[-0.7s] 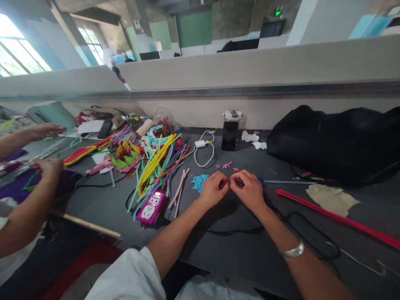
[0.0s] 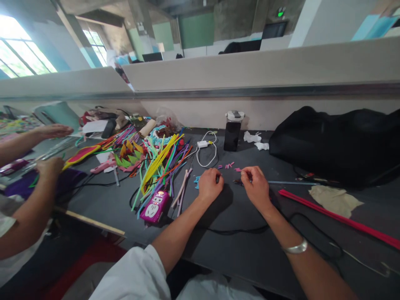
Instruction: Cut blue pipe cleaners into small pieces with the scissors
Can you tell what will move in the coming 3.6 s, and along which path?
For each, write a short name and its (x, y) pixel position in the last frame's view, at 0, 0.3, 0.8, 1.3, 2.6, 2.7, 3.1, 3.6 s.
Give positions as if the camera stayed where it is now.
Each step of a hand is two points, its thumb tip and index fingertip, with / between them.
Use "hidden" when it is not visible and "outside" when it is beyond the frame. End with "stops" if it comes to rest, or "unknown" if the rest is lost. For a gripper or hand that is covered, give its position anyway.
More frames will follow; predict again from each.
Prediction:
right hand: (243, 173)/(242, 174) (242, 164)/(241, 168) (233, 165)/(233, 168) (233, 164)/(233, 166) (221, 166)/(221, 167) (224, 164)/(223, 166) (233, 165)/(231, 166) (242, 169)/(242, 167)

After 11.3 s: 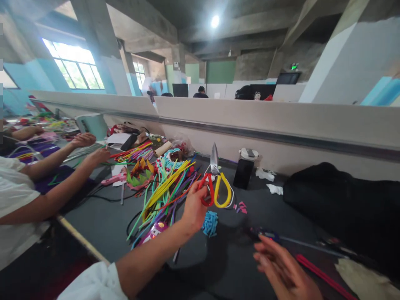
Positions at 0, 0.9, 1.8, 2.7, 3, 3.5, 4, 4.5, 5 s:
red and yellow handled scissors: (215, 177) (255, 216) (254, 227) (239, 235) (241, 238) stops
left hand: (209, 188)/(207, 182) (247, 227)/(245, 239) (242, 226)/(245, 233) (239, 222)/(257, 230) (241, 225)/(261, 235) (242, 229)/(263, 238) (243, 229)/(265, 239) (244, 229)/(263, 241) (243, 230)/(261, 241)
right hand: (260, 256)/(257, 236) (249, 240)/(260, 218) (250, 244)/(258, 221) (240, 254)/(235, 242) (240, 252)/(235, 248) (240, 248)/(236, 245) (242, 246)/(237, 242) (240, 248)/(237, 244) (239, 249)/(236, 245)

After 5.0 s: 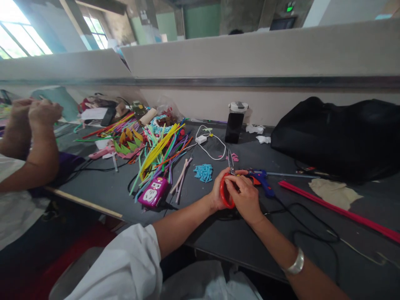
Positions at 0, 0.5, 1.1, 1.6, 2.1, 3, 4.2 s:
red and yellow handled scissors: (231, 175) (233, 175) (233, 177) (231, 175) (236, 175) (236, 165) (251, 160)
left hand: (231, 169)/(246, 173) (231, 169)/(247, 176) (232, 170)/(250, 175) (231, 168)/(247, 173) (233, 164)/(240, 176) (235, 164)/(235, 166) (241, 172)/(243, 168)
right hand: (228, 182)/(225, 181) (234, 178)/(231, 176) (232, 179)/(229, 177) (230, 181)/(226, 178) (240, 175)/(238, 174) (245, 175)/(243, 172) (262, 165)/(258, 168)

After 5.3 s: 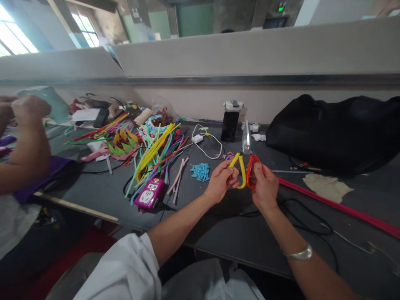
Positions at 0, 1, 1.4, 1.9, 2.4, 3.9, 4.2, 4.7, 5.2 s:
red and yellow handled scissors: (247, 157) (246, 157) (243, 158) (255, 155) stops
left hand: (236, 170)/(236, 163) (235, 168)/(237, 164) (233, 165)/(234, 168) (241, 176)/(244, 165) (237, 170)/(241, 168) (239, 174)/(245, 169) stops
right hand: (257, 164)/(252, 167) (256, 165)/(251, 170) (253, 166)/(248, 169) (264, 163)/(259, 163) (263, 163)/(257, 167) (263, 163)/(256, 163) (262, 163)/(256, 164) (262, 163)/(255, 163) (260, 164)/(252, 168)

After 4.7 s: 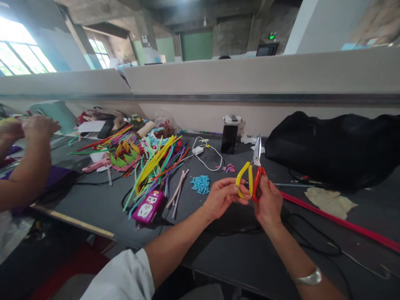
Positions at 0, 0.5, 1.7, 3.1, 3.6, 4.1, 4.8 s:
left hand: (240, 189)/(246, 183) (238, 189)/(244, 185) (237, 186)/(241, 183) (252, 205)/(262, 199) (253, 206)/(260, 205) (241, 190)/(253, 191) (239, 192)/(246, 203)
right hand: (263, 177)/(256, 176) (261, 178)/(253, 182) (264, 177)/(259, 186) unknown

